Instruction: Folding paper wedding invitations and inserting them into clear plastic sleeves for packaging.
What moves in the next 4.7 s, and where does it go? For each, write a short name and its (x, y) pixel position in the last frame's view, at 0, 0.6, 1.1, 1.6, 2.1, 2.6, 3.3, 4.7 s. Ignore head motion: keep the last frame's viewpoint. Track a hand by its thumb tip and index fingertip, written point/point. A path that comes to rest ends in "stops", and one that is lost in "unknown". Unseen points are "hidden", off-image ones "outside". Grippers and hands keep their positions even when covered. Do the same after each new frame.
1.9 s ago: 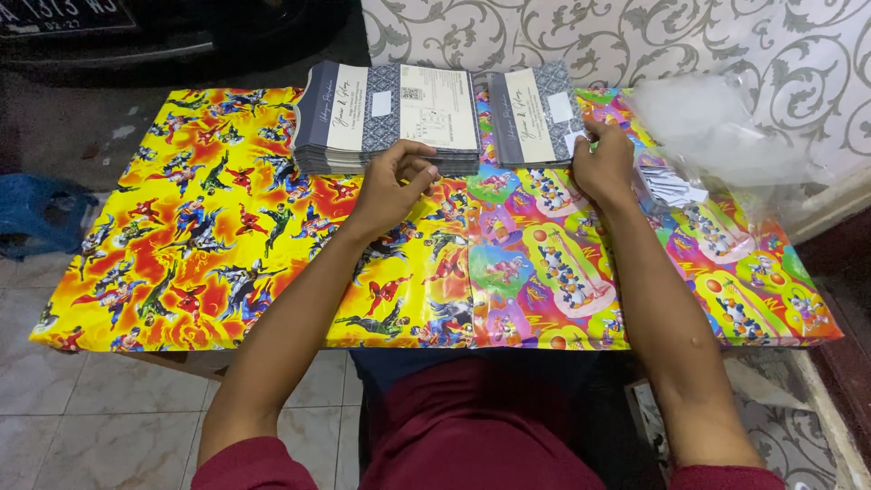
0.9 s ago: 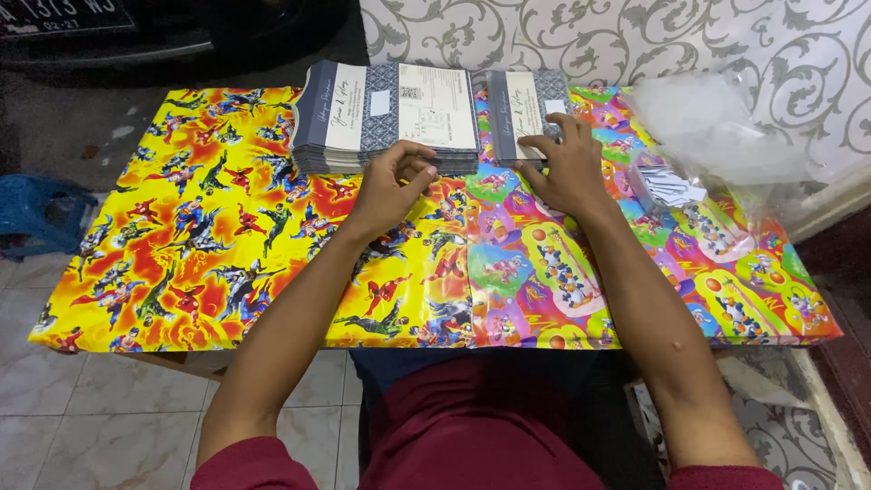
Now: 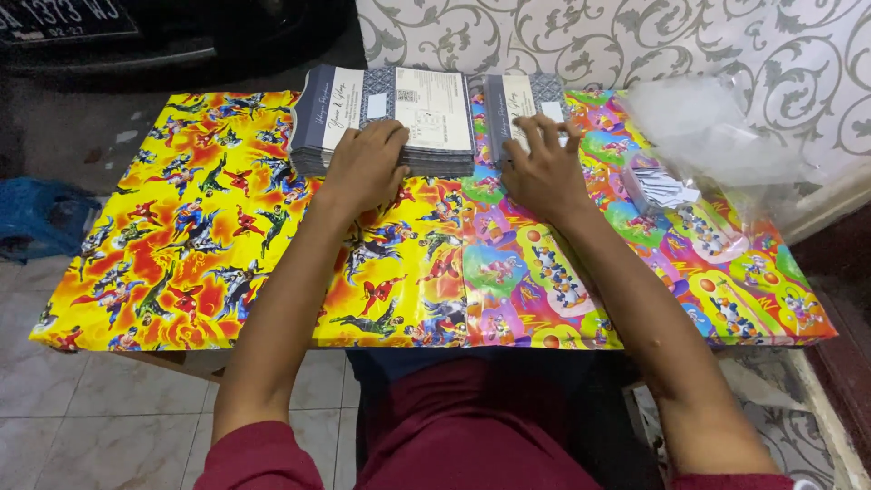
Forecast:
navy and cream wedding invitation: (382, 109) (387, 110) (415, 138) (474, 120) (488, 121) (496, 111) (486, 87) (461, 180)
left hand: (403, 168)/(407, 136) (401, 157)/(406, 139) (452, 168)/(445, 101) (379, 127)/(400, 105) (398, 142)/(419, 119) (400, 108)/(412, 84) (405, 105)/(402, 99) (396, 187)/(398, 181)
right hand: (511, 160)/(511, 149) (502, 155)/(501, 155) (457, 171)/(449, 162) (534, 125)/(526, 127) (580, 117)/(554, 109) (575, 106)/(578, 95) (555, 107)/(556, 126) (533, 188)/(525, 166)

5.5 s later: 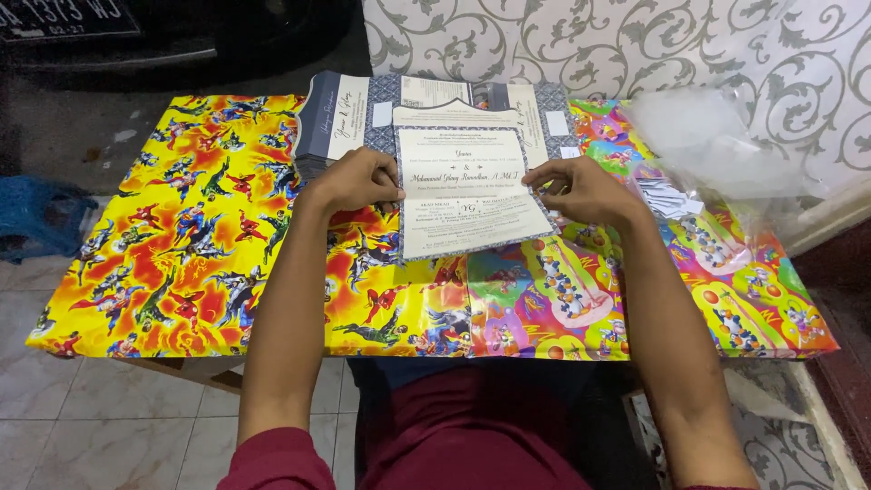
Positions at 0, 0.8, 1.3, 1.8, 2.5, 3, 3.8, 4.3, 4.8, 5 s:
navy and cream wedding invitation: (465, 177) (472, 161) (471, 152) (478, 174) (478, 204) (480, 206) (479, 216) stops
left hand: (399, 199)/(403, 192) (403, 202)/(404, 195) (414, 197)/(414, 176) (419, 207)/(425, 169) (414, 205)/(421, 176) (415, 229)/(422, 177) (419, 229)/(420, 183) stops
right hand: (548, 206)/(526, 185) (530, 197)/(530, 178) (530, 199)/(535, 174) (534, 178)/(544, 156) (528, 198)/(539, 178) (528, 199)/(551, 174) (440, 248)/(470, 234) (422, 256)/(468, 232) (410, 253)/(464, 229) (409, 253)/(465, 228)

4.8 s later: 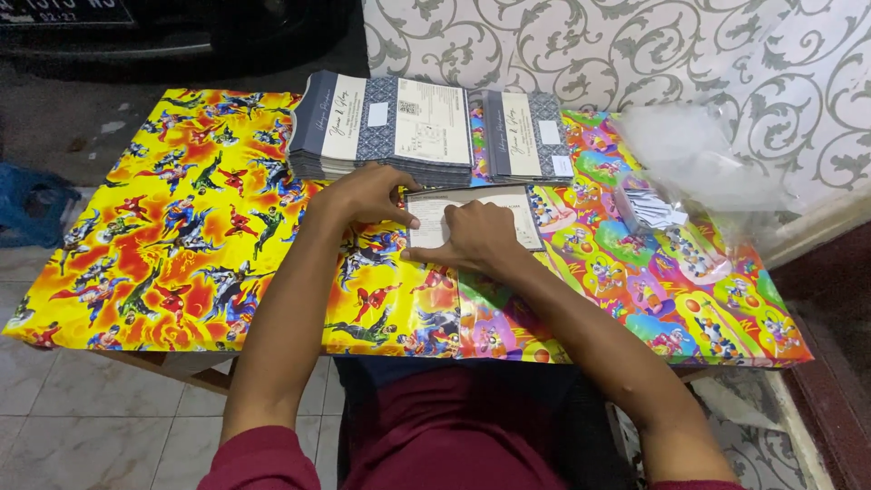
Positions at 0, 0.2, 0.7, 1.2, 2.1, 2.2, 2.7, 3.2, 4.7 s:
right hand: (402, 254)/(456, 232) (401, 254)/(457, 231) (404, 252)/(455, 229) (404, 253)/(456, 230) (413, 255)/(458, 236) (412, 255)/(457, 237) (404, 254)/(457, 234) (405, 255)/(457, 234) (464, 249)/(483, 241)

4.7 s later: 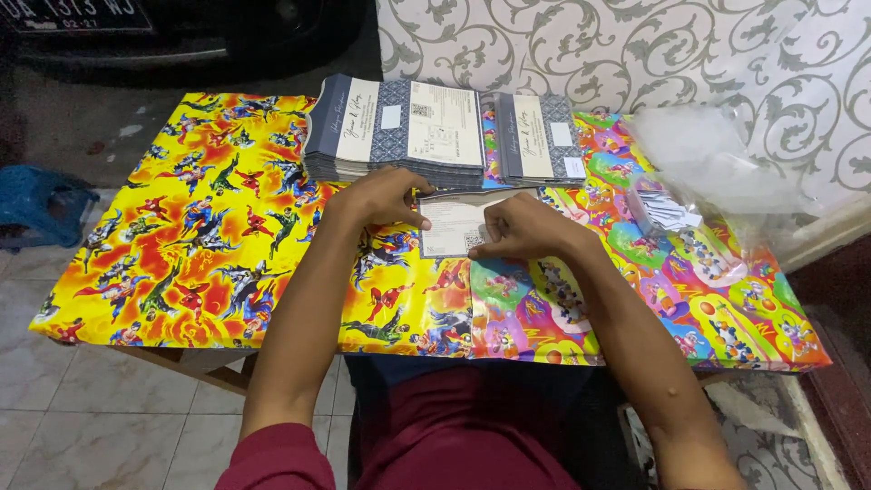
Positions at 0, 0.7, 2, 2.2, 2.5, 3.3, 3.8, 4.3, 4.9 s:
right hand: (476, 250)/(496, 243) (544, 252)/(553, 235) (556, 253)/(567, 238) (547, 253)/(560, 236) (538, 252)/(554, 240) (486, 250)/(502, 243) (446, 256)/(478, 249) (422, 256)/(464, 249) (419, 256)/(465, 248)

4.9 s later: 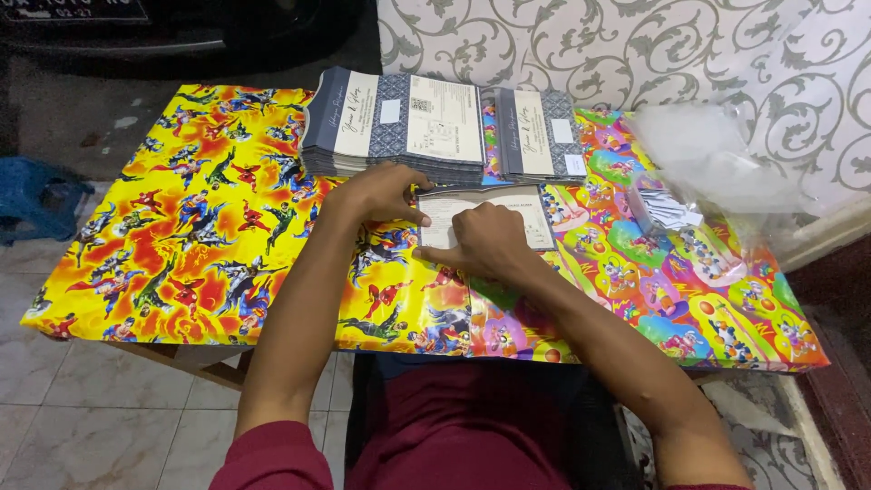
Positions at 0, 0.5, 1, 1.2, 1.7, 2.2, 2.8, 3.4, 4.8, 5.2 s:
right hand: (417, 252)/(464, 244) (419, 250)/(464, 244) (440, 252)/(478, 247) (464, 249)/(497, 241) (538, 251)/(550, 235) (543, 251)/(551, 236) (555, 248)/(566, 233) (558, 247)/(567, 237) (463, 254)/(494, 240) (418, 252)/(459, 248)

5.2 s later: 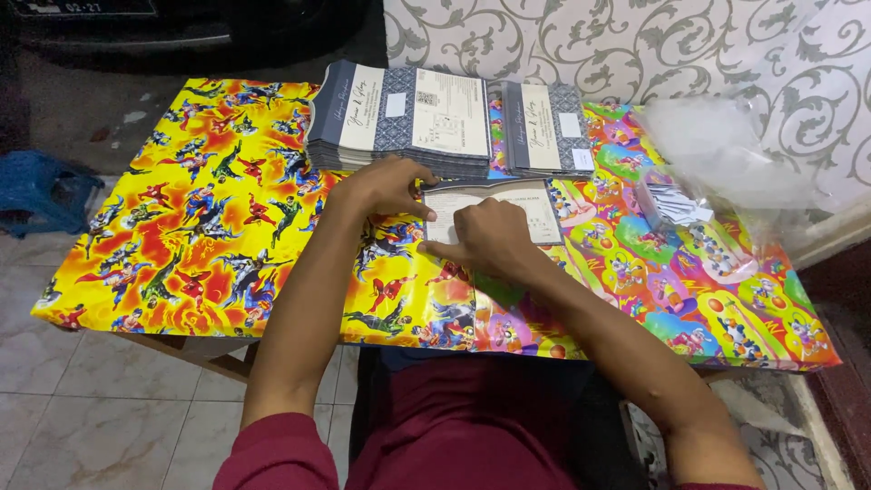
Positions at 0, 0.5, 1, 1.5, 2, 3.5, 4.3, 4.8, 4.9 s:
navy and cream wedding invitation: (490, 214) (488, 214) (487, 235) (487, 236) (498, 239) stops
left hand: (429, 218)/(432, 180) (428, 218)/(433, 182) (427, 226)/(436, 188) (453, 228)/(463, 209) (465, 233)/(473, 212) (428, 228)/(438, 211) stops
right hand: (422, 246)/(464, 242) (525, 245)/(545, 239) (529, 192)/(531, 186) (525, 211)/(529, 200) (561, 215)/(566, 208) (461, 197)/(484, 144) (436, 192)/(469, 145) (496, 203)/(521, 170) (508, 205)/(531, 182)

